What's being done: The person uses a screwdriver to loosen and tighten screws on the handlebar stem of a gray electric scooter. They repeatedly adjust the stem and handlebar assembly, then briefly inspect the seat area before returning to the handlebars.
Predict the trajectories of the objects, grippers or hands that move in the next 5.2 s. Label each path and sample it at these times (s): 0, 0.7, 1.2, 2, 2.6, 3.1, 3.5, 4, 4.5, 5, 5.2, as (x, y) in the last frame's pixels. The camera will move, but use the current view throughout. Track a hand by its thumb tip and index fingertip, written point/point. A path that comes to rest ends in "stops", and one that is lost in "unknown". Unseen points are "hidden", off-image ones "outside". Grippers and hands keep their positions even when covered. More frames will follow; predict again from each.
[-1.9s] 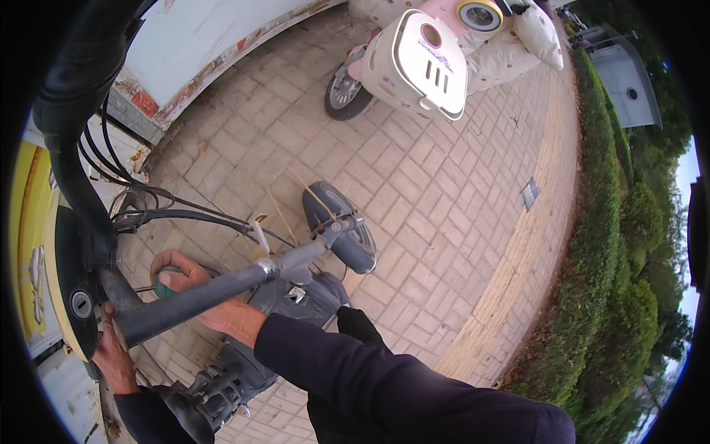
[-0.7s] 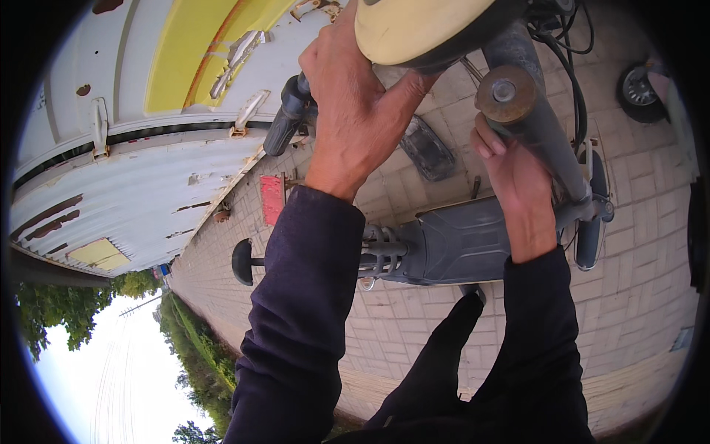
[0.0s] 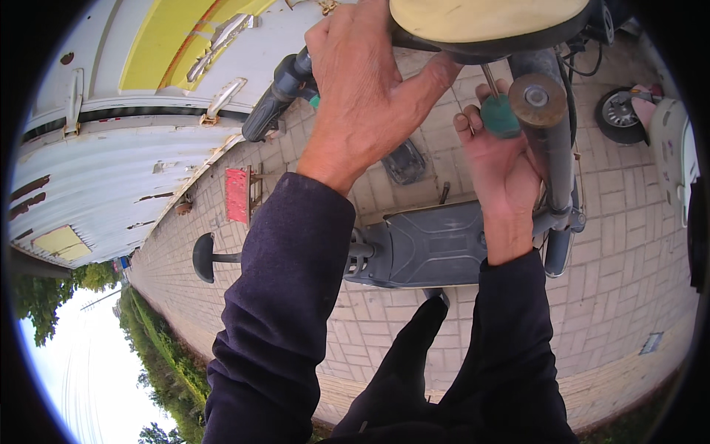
green-handled screwdriver: (499, 111) (496, 125) (507, 133) (534, 139) (523, 131) (532, 135) (531, 137) (531, 129) (524, 136) (537, 128) (522, 134)
left hand: (421, 75)/outside (452, 43)/outside (518, 143)/(506, 127) (519, 73)/(531, 115) (536, 153)/(504, 121) (522, 146)/(517, 124) (497, 128)/(527, 123) (491, 118)/(525, 120) (492, 134)/(520, 127) (482, 116)/(524, 115) (471, 126)/(514, 123)
right hand: (532, 117)/(499, 84) (528, 122)/(486, 98) (540, 144)/(499, 121) (552, 130)/(529, 140) (551, 129)/(522, 135) (560, 128)/(532, 129) (604, 156)/(592, 137) outside outside outside outside

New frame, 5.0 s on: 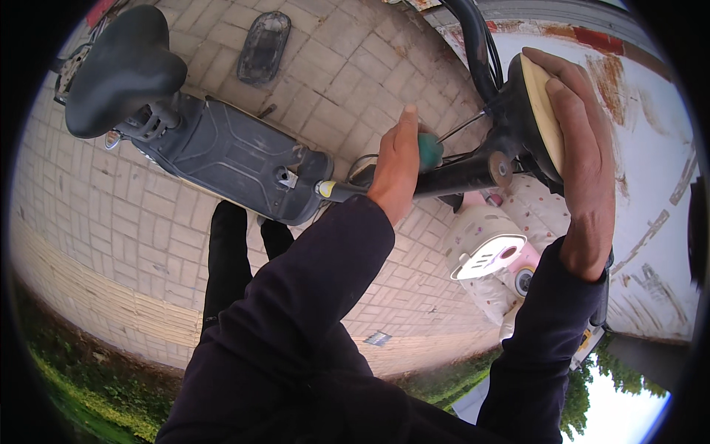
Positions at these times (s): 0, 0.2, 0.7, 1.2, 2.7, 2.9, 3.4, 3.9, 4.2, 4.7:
left hand: (408, 108)/(427, 133) (400, 107)/(420, 132) (393, 102)/(424, 135) (401, 116)/(415, 126) (419, 118)/(423, 139) (411, 117)/(423, 142) (399, 113)/(419, 141) (395, 111)/(414, 144) (389, 104)/(415, 143) (393, 99)/(414, 145)
right hand: (560, 86)/(534, 63) (555, 82)/(534, 62) (546, 67)/(524, 56) (552, 69)/(524, 57) (558, 74)/(526, 55) stops

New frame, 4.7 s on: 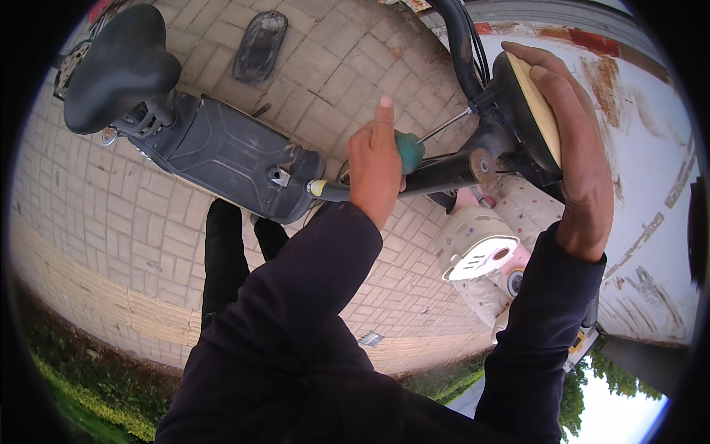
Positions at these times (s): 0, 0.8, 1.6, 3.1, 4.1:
left hand: (381, 98)/(402, 144) (400, 127)/(400, 136) (375, 99)/(400, 139) (387, 108)/(400, 137) (372, 100)/(399, 142)

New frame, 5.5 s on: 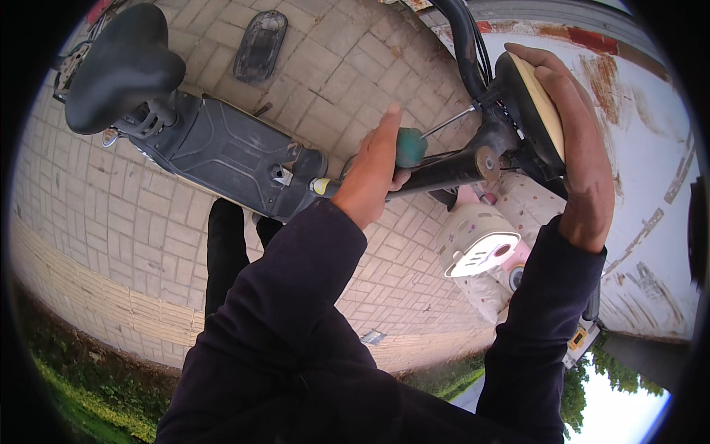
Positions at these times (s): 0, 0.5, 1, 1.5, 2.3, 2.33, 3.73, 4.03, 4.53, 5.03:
left hand: (395, 112)/(411, 145) (392, 102)/(409, 133) (390, 99)/(407, 139) (388, 104)/(409, 134) (382, 99)/(408, 136) (381, 100)/(408, 135) (378, 93)/(411, 142) (387, 100)/(408, 142) (381, 94)/(408, 143) (376, 87)/(415, 129)
right hand: (546, 72)/(518, 70) (548, 72)/(520, 70) (545, 75)/(522, 72) (548, 72)/(515, 63) (548, 77)/(519, 69) (548, 76)/(519, 67) (544, 79)/(515, 72) (547, 71)/(515, 63) (532, 246)/(521, 227) (429, 149)/(405, 124)

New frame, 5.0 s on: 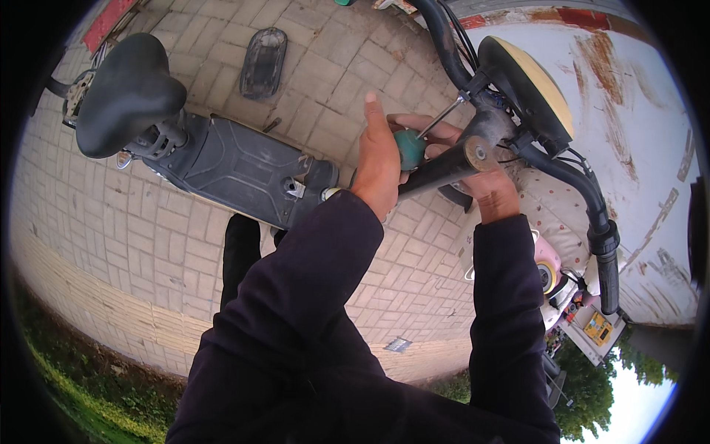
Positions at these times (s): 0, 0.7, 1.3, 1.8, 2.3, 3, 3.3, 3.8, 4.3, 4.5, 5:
green-handled screwdriver: (412, 145) (407, 151) (409, 151) (399, 157) (393, 153) (396, 157) (407, 157) stops
left hand: (369, 93)/(414, 131) (388, 149)/(388, 154) (383, 140)/(402, 160) (369, 122)/(401, 153) (365, 119)/(394, 157) (373, 124)/(398, 169) (389, 135)/(399, 170) (386, 137)/(402, 174) (380, 126)/(401, 171) (386, 136)/(401, 168) (380, 138)/(393, 159)
right hand: (425, 148)/(402, 126) (422, 136)/(414, 135) (422, 133)/(406, 133) (420, 134)/(408, 139) (414, 136)/(402, 139) (417, 136)/(404, 134) (419, 132)/(409, 135) (420, 133)/(410, 136) (419, 132)/(408, 132) (414, 132)/(409, 127) (421, 129)/(411, 133)

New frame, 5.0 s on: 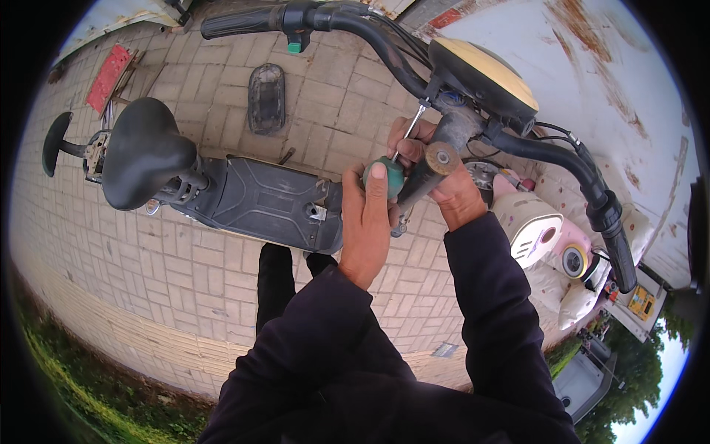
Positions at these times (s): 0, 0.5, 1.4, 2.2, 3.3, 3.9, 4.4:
left hand: (364, 160)/(386, 175) (360, 152)/(396, 178) (368, 154)/(399, 187) (355, 148)/(393, 179) (356, 149)/(398, 174) (352, 148)/(391, 183) (356, 147)/(398, 179)

